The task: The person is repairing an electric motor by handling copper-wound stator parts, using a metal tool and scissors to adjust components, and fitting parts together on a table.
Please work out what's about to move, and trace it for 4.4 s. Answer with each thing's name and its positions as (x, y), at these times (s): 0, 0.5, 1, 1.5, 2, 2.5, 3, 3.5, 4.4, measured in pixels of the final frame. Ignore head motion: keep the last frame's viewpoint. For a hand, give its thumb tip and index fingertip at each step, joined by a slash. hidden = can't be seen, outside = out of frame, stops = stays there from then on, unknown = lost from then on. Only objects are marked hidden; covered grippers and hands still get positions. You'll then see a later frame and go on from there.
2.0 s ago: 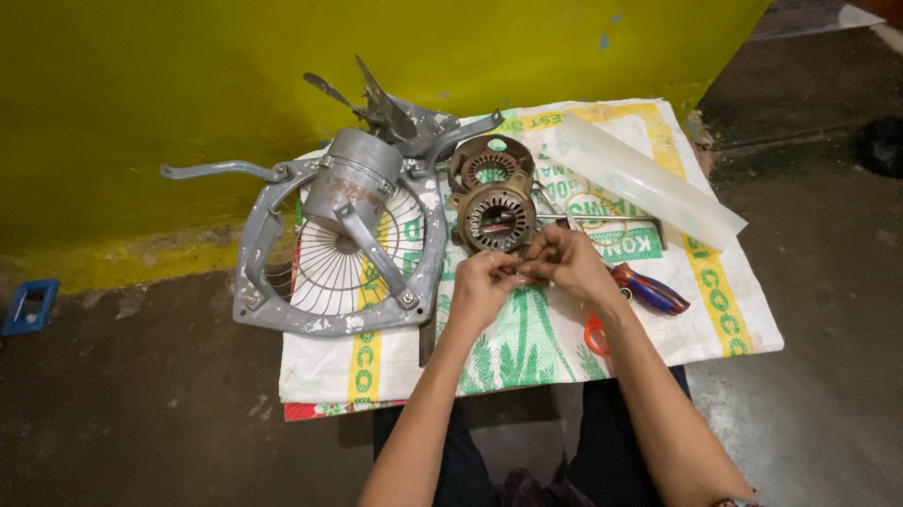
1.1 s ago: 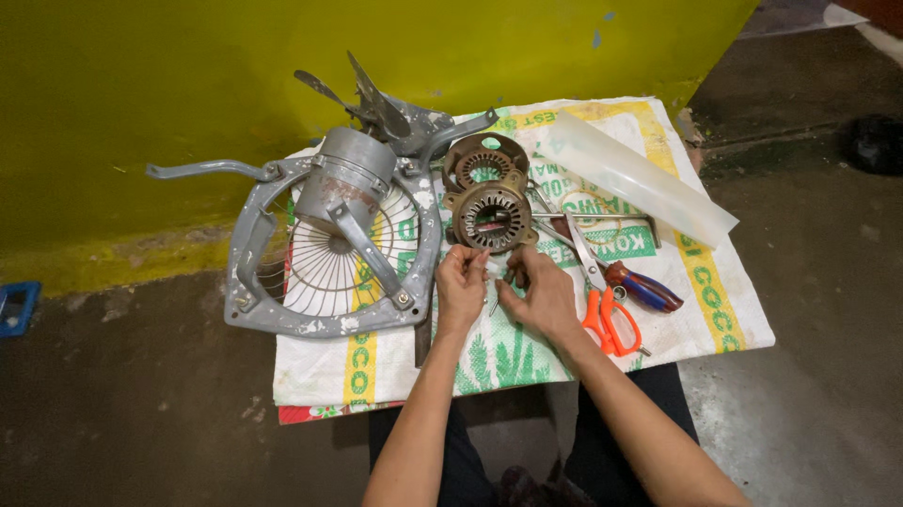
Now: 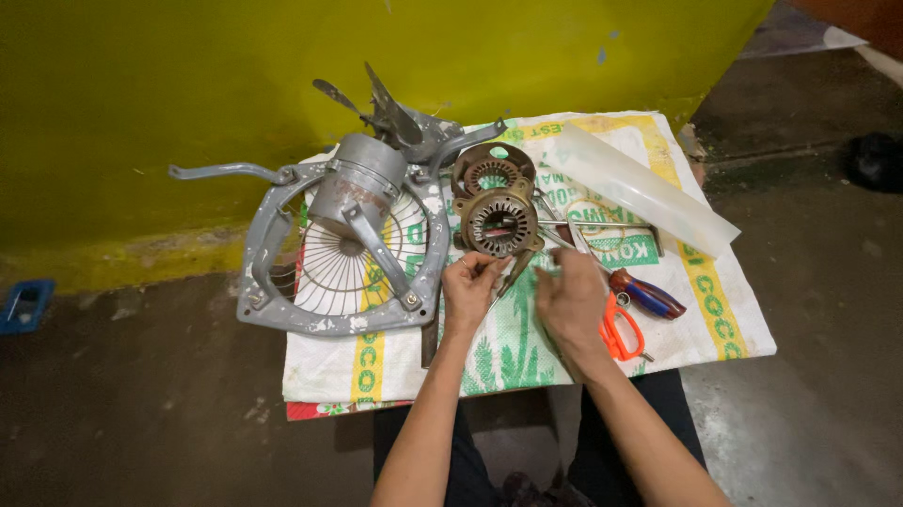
orange-handled scissors: (607, 299) (569, 279) (575, 269) (571, 276) (533, 298) (524, 296) stops
small translucent plastic insulation piece: (505, 265) (507, 266) (505, 265) (502, 258) (497, 255) (491, 253) stops
right hand: (541, 267)/(554, 254) (565, 243)/(571, 241) (572, 303)/(587, 276) (573, 316)/(589, 285) (534, 356)/(551, 308) (524, 352)/(542, 302) stops

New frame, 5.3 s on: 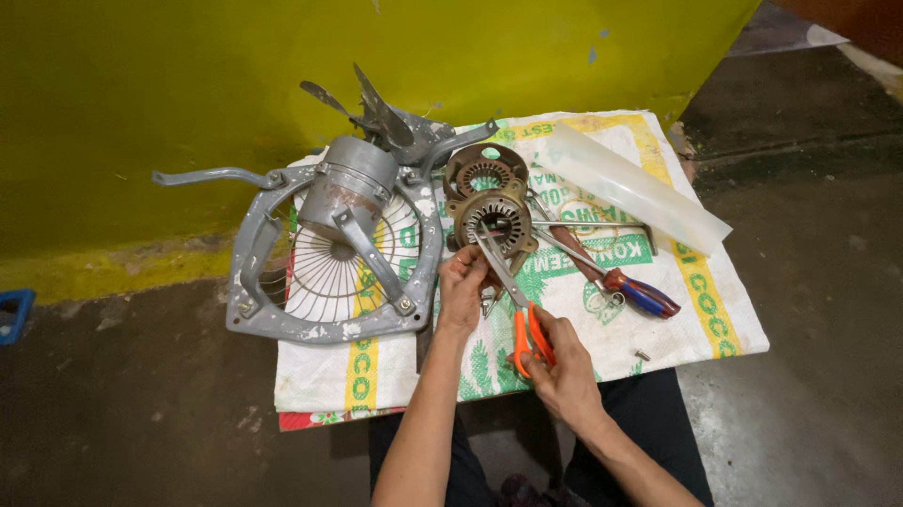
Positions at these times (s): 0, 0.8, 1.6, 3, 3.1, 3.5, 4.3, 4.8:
orange-handled scissors: (521, 301) (562, 270) (594, 274) stops
slotted stator with four-lug housing: (494, 225) (494, 225) (494, 225) (501, 235) stops
brass-coloured pen-like metal tool: (515, 266) hidden hidden (516, 292) (515, 292) (513, 289) stops
small translucent plastic insulation piece: (485, 251) (511, 255) (509, 281) hidden hidden hidden hidden hidden
left hand: (486, 255)/(494, 254) (508, 250)/(510, 253) (507, 272)/(505, 274) (542, 217)/(522, 214) (547, 216)/(525, 218) (553, 221)/(524, 234) stops
right hand: (523, 353)/(538, 306) (557, 310)/(575, 297) (517, 284)/(516, 274) (518, 274)/(519, 270) (519, 274)/(516, 270) (520, 277)/(517, 272) (512, 276)/(513, 275) (509, 273)/(512, 263)

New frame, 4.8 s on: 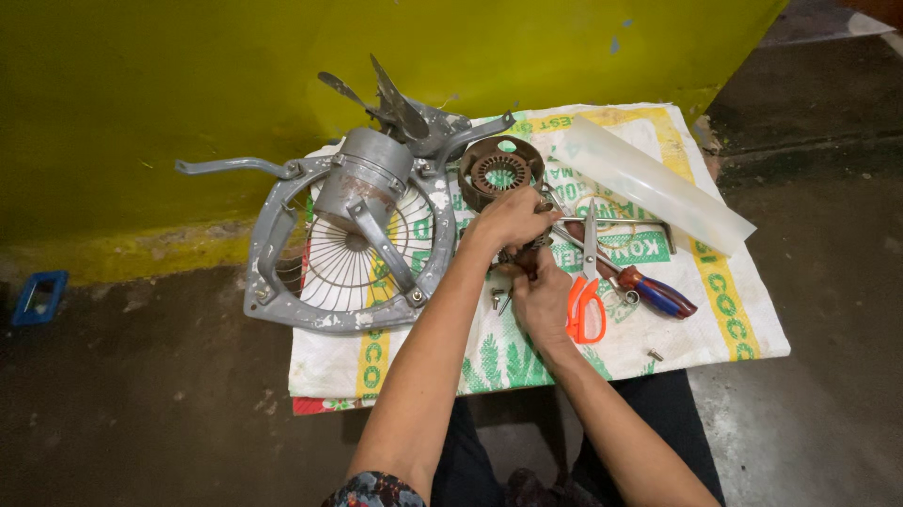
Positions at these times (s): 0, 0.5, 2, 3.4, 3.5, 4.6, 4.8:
slotted stator with four-lug housing: (518, 234) (520, 233) (516, 233) (503, 218) stops
brass-coloured pen-like metal tool: (515, 286) (515, 283) (520, 285) (536, 269) (536, 270) (543, 263) (545, 262)
left hand: (561, 215)/(529, 228) (560, 215)/(532, 223) (555, 219)/(532, 214) (542, 208)/(518, 183) (542, 205)/(520, 172) (539, 196)/(510, 172) (498, 221)/(492, 205)

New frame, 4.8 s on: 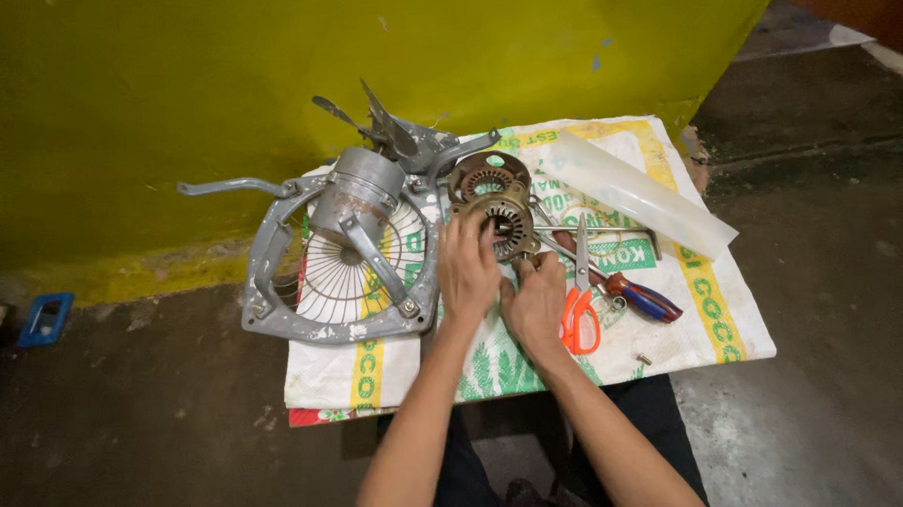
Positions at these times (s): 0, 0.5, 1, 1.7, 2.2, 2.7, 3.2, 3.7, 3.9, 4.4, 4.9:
brass-coloured pen-like metal tool: (525, 269) (503, 271) (503, 271) (503, 271) (503, 271) hidden hidden hidden hidden hidden hidden
left hand: (486, 231)/(480, 216) (491, 283)/(489, 258) (503, 273)/(502, 262) (497, 269)/(498, 270) (500, 271)/(501, 272) (498, 274)/(499, 272) (503, 283)/(502, 278) (501, 285)/(500, 284) (502, 285)/(499, 285) (494, 284)/(496, 282) (503, 281)/(500, 281)
right hand: (504, 281)/(517, 266) (516, 279)/(516, 276) (509, 263)/(508, 268) (508, 278)/(507, 272) (508, 275)/(510, 275) (509, 275)/(506, 271) (511, 282)/(509, 279) (511, 285)/(509, 280) (514, 285)/(509, 281) (504, 282)/(504, 278) (508, 275)/(509, 277)

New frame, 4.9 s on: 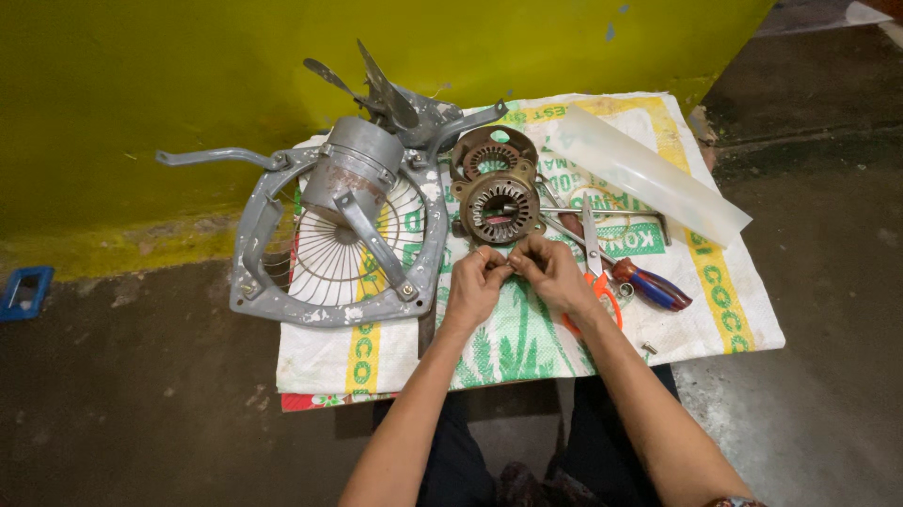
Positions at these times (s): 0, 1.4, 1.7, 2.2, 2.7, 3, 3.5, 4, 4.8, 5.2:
brass-coloured pen-like metal tool: (514, 262) (514, 262) (514, 262) (514, 262) (514, 262) (514, 262) (514, 262) (514, 262) (516, 253) (532, 248)
left hand: (509, 268)/(506, 267) (500, 259)/(500, 260) (500, 261)/(500, 260) (511, 263)/(506, 265) (501, 261)/(495, 263) (498, 263)/(495, 262) (504, 263)/(498, 264) (528, 293)/(530, 300) (522, 322)/(523, 315) (524, 338)/(523, 305)
right hand: (514, 261)/(515, 263) (508, 272)/(510, 267) (510, 273)/(510, 267) (508, 276)/(512, 273) (507, 275)/(514, 273) (506, 276)/(509, 275) (507, 276)/(515, 280) (583, 214)/(578, 215) (524, 282)/(511, 262) (529, 258)/(519, 244)

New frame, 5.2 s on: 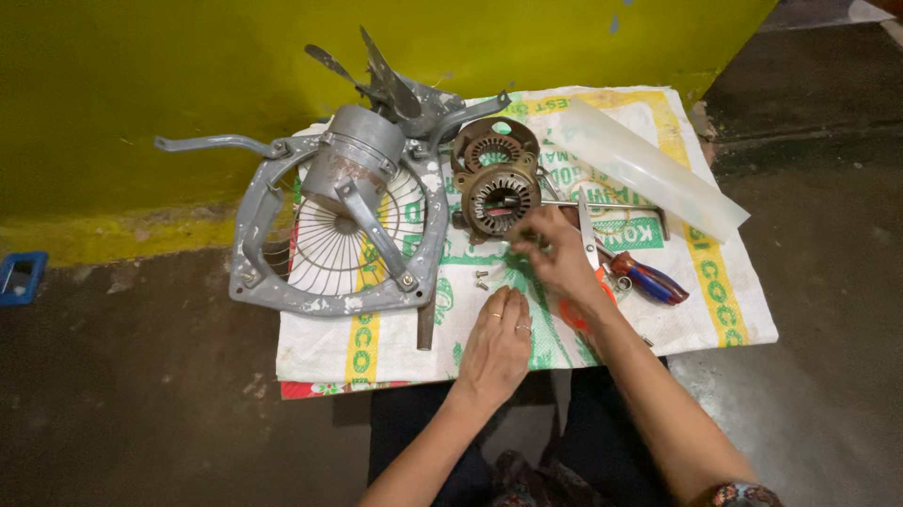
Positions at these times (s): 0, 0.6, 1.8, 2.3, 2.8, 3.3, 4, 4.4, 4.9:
brass-coloured pen-like metal tool: (533, 238) (570, 259) (562, 238) (564, 244) (563, 243) (558, 244) (555, 243) stops
left hand: (521, 329)/(519, 296) (523, 313)/(515, 283) (524, 310)/(524, 288) (524, 308)/(523, 286) stops
right hand: (525, 250)/(514, 236) (571, 276)/(559, 237) (534, 259)/(540, 265) (535, 266)/(540, 266) (537, 267)/(537, 266) (533, 268)/(536, 269) stops

